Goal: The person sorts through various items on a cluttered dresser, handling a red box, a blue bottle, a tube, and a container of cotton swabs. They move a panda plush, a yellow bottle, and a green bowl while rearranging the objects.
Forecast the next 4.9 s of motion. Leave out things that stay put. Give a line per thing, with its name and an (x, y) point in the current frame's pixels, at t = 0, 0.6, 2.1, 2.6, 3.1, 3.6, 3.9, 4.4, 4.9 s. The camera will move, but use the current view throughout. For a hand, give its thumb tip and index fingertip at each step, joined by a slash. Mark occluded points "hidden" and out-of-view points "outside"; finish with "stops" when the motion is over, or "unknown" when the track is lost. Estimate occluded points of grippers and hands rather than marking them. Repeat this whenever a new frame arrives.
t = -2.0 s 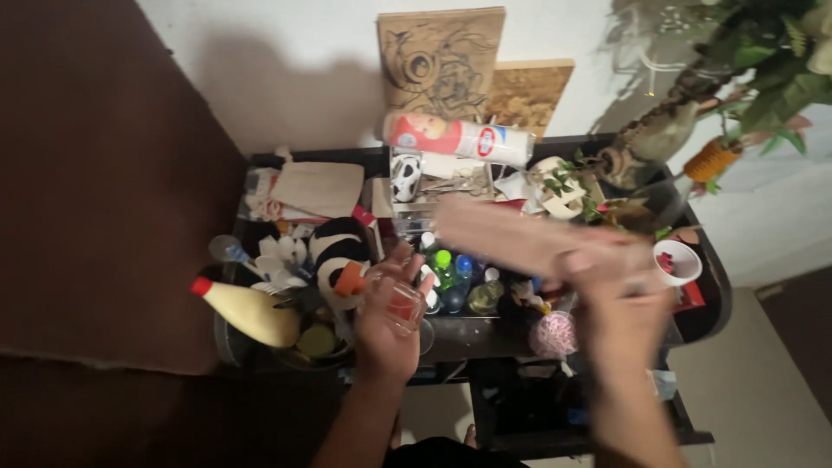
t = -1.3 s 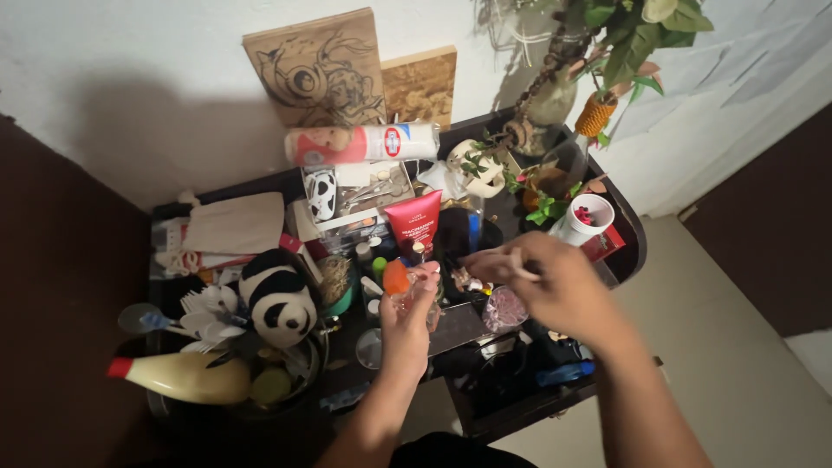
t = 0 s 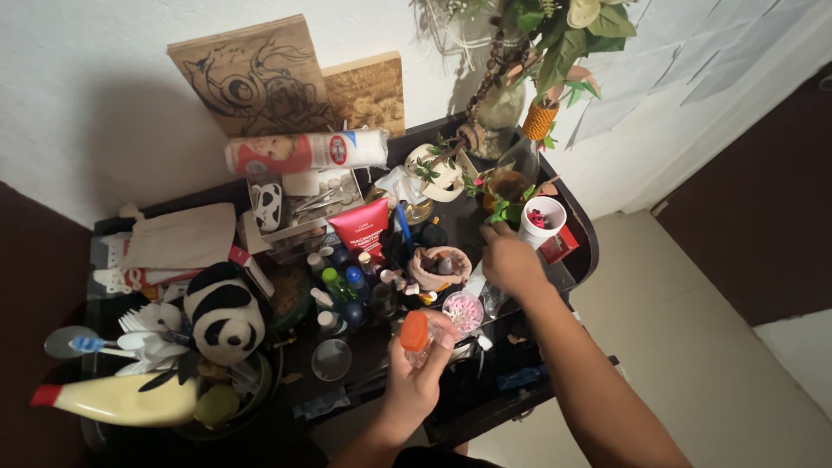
pink cloth pouch: (439, 266) (439, 266) (439, 266) (439, 266) (439, 266) (439, 266) (439, 266) (439, 266) (496, 256)
clear bottle with orange cap: (417, 339) (414, 343) (537, 333) (527, 336) (517, 340) stops
clear plastic wrapper with white strip: (485, 285) (509, 272) (509, 272) (509, 272) (490, 287) (464, 235) (476, 225) (476, 225) hidden
clear round cotton swab container: (462, 312) (462, 312) (462, 312) (465, 310) (466, 317) (469, 318) (467, 314) (469, 309) (493, 318)
black tray of toiletry bottles and red tube: (380, 276) (380, 276) (380, 276) (380, 276) (380, 276) (380, 276) (386, 279) (385, 271) (437, 259)
left hand: (448, 338)/(449, 331) (446, 343)/(446, 338) (546, 360)/(533, 340) (423, 324)/(426, 326) (474, 341)/(451, 309) (463, 348)/(438, 324) (384, 320)/(394, 325) (384, 315)/(399, 310) (427, 305)/(437, 307)
right hand: (486, 252)/(484, 228) (520, 287)/(513, 263) (563, 340)/(558, 304) (474, 340)/(465, 284) (503, 286)/(495, 269) (476, 243)/(465, 207) (481, 289)/(470, 259) (464, 329)/(471, 286) (488, 328)/(491, 290)

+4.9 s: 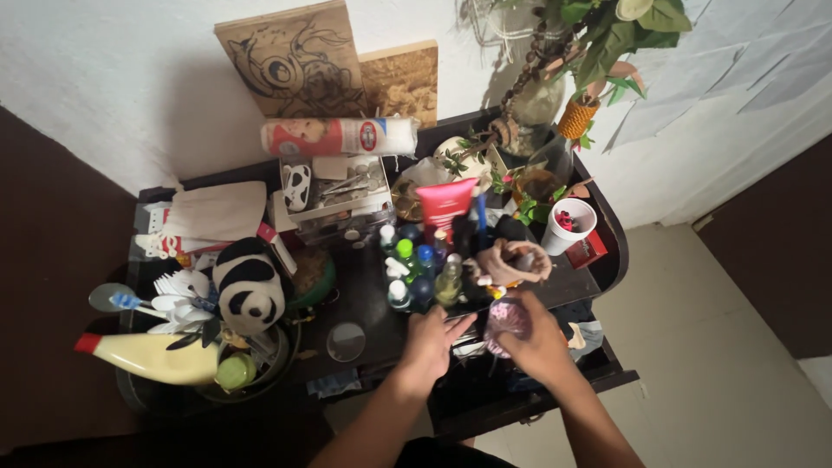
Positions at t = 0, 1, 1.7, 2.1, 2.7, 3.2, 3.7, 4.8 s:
pink cloth pouch: (515, 263) (549, 225) (528, 225) stops
clear round cotton swab container: (507, 325) (529, 308) (424, 240) (395, 172) (385, 176) (375, 181) (375, 181) (402, 170)
black tray of toiletry bottles and red tube: (455, 260) (489, 238) stops
pink and white sleeve of cotton pads: (339, 137) (339, 137) (339, 137) (339, 137) (314, 147) (362, 119) (365, 85) (374, 290)
left hand: (442, 305)/(451, 308) (474, 285)/(480, 290) (388, 290)/(392, 288) (382, 291)/(384, 287) (376, 288)/(378, 283) (375, 293)/(375, 287) (379, 295)/(379, 289) (385, 292)/(346, 276)
right hand: (501, 335)/(508, 297) (525, 318)/(546, 275) (427, 261)/(448, 210) (385, 184)/(403, 144) (346, 167)/(322, 110) (405, 112)/(391, 103) (406, 110)/(403, 82) (394, 186)/(395, 153)

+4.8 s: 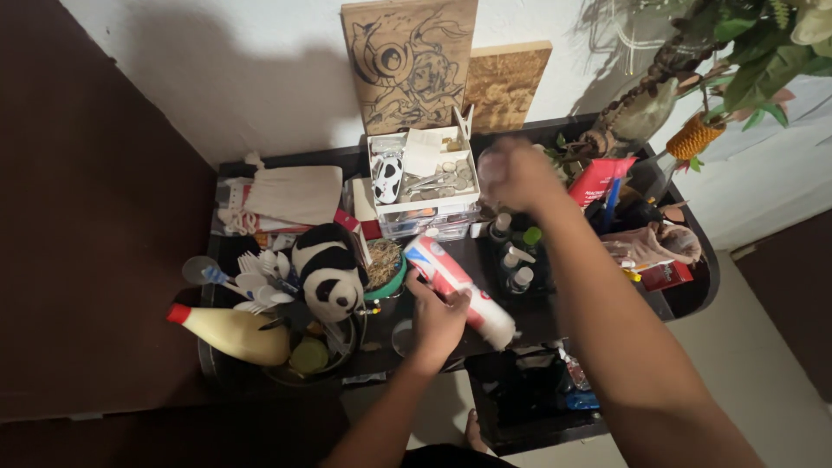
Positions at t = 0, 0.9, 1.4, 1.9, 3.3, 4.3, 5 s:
clear round cotton swab container: (494, 172) (471, 272) (468, 274) (462, 280) hidden (470, 276) (470, 276)
pink and white sleeve of cotton pads: (459, 291) (445, 297) (441, 299) stops
white drawstring pouch with flat packets: (291, 196) (291, 196) (291, 196) (291, 196) (248, 182) (561, 126) (521, 161)
left hand: (466, 294)/(423, 272) (449, 307)/(430, 270) (453, 313)/(429, 278) (455, 318)/(437, 285) (319, 273)/(316, 254) (440, 226)/(436, 204) (444, 248)/(442, 233)
right hand: (489, 187)/(494, 154) (470, 302)/(466, 258) (472, 300)/(464, 253) (467, 287)/(462, 269) (279, 202)/(262, 196) (561, 162)/(555, 157) (513, 205)/(486, 178)

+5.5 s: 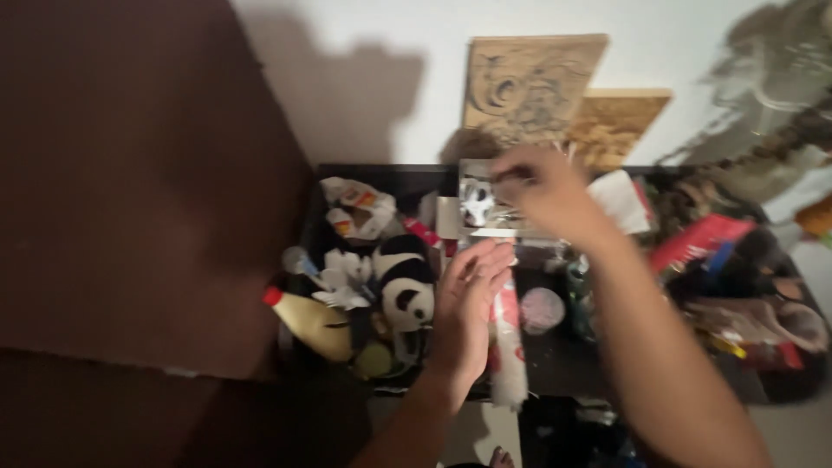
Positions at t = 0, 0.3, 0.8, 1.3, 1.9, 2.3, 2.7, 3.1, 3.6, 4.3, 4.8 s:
small flat pink box: (424, 234) (424, 234) (424, 234) (431, 209) (589, 210) (601, 197) stops
red and cream ORO box: (447, 221) (447, 221) (447, 221) (447, 221) (447, 221) (447, 221) (448, 244) (434, 237) (533, 172) (530, 198) (530, 198)
left hand: (483, 270)/(493, 248) (445, 291)/(448, 289) (430, 301)/(438, 305) (452, 305)/(456, 305) (539, 322)/(543, 323) (525, 319)/(528, 319) (496, 322)/(498, 319) (463, 320)/(465, 316) (498, 305)/(501, 302) (475, 313)/(473, 307) (473, 316)/(473, 313)
right hand: (505, 186)/(494, 170) (373, 234)/(361, 197) (399, 204)/(394, 192) (423, 200)/(428, 183) (590, 213)/(594, 187) (599, 207)/(610, 195) (444, 234)/(420, 201) (428, 239)/(409, 200) (536, 204)/(549, 149) (439, 240)/(432, 231) (430, 250)/(427, 236)

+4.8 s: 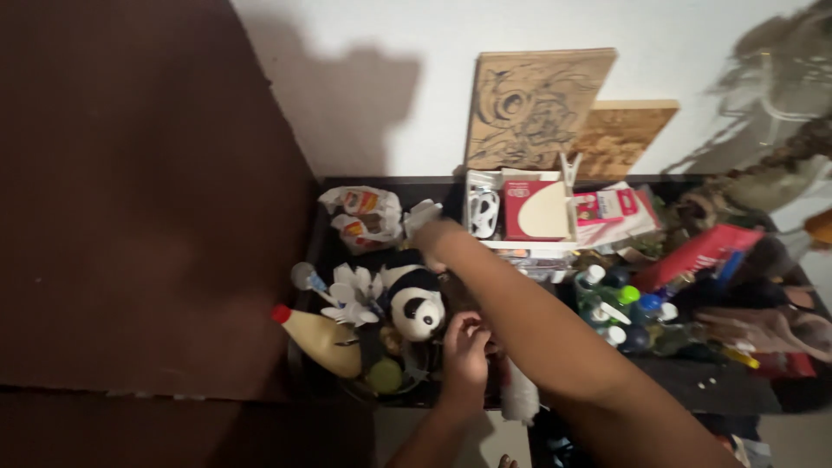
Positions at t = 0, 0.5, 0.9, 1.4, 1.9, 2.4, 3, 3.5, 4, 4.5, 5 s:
small round black tin: hidden (604, 146) (538, 158) (535, 163) (535, 163) (535, 163) (535, 163) (535, 163) hidden hidden hidden
crumpled white paper: (421, 217) (421, 217) (421, 217) (421, 217) hidden hidden (375, 203) (435, 164) (526, 105) (534, 195) (468, 313)
small yellow sachet: (436, 246) (436, 246) (436, 246) (436, 246) hidden hidden (401, 205) (350, 208) (361, 214) stops
photo ID card: hidden hidden hidden hidden hidden hidden hidden hidden (509, 94) (537, 166) (537, 166)
left hand: (487, 327)/(486, 324) (520, 330)/(519, 325) (522, 327)/(521, 324) (497, 333)/(494, 327) (472, 336)/(476, 337) (487, 332)/(488, 331) (478, 325)/(482, 328) (478, 321)/(477, 323) (500, 328)/(501, 325) (501, 334)/(504, 330) (472, 325)/(475, 312)
right hand: (439, 262)/(436, 248) (613, 147)/(619, 138) (549, 157)/(553, 157) (462, 198)/(455, 187) (435, 257)/(408, 230) (441, 257)/(408, 236) (411, 193)/(408, 181) (364, 201)/(358, 191) (526, 115)/(506, 82) (543, 188)/(518, 176) (537, 330)/(524, 299)

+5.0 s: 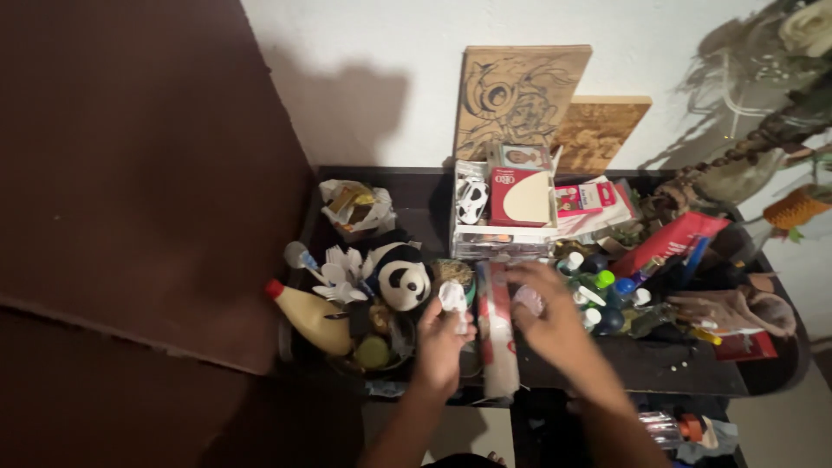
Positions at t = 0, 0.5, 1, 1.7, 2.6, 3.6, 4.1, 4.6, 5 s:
clear round cotton swab container: (528, 302) (541, 301) (547, 299) (502, 326) (499, 325) (474, 308) (462, 294) (495, 322) (498, 326)
crumpled white paper: (452, 296) (492, 333) (478, 322) (480, 331) (479, 334) (464, 340) (458, 298) (480, 319) (483, 333)
bunch of pink cotton swabs: hidden (537, 315) (550, 327) (550, 327) (527, 304) (526, 309) (526, 309) (524, 297) (523, 293)
left hand: (456, 309)/(460, 297) (488, 316)/(500, 306) (467, 298)/(488, 299) (505, 333)/(494, 314) (507, 347)/(490, 304) (449, 297)/(473, 305) (471, 310)/(459, 284) (506, 341)/(489, 307) (511, 346)/(492, 311)
right hand: (517, 311)/(505, 282) (544, 326)/(539, 278) (542, 326)/(553, 278) (558, 364)/(567, 313) (523, 317)/(513, 298) (521, 335)/(512, 305) (529, 321)/(533, 282) (500, 323)/(506, 280) (507, 305)/(511, 285)

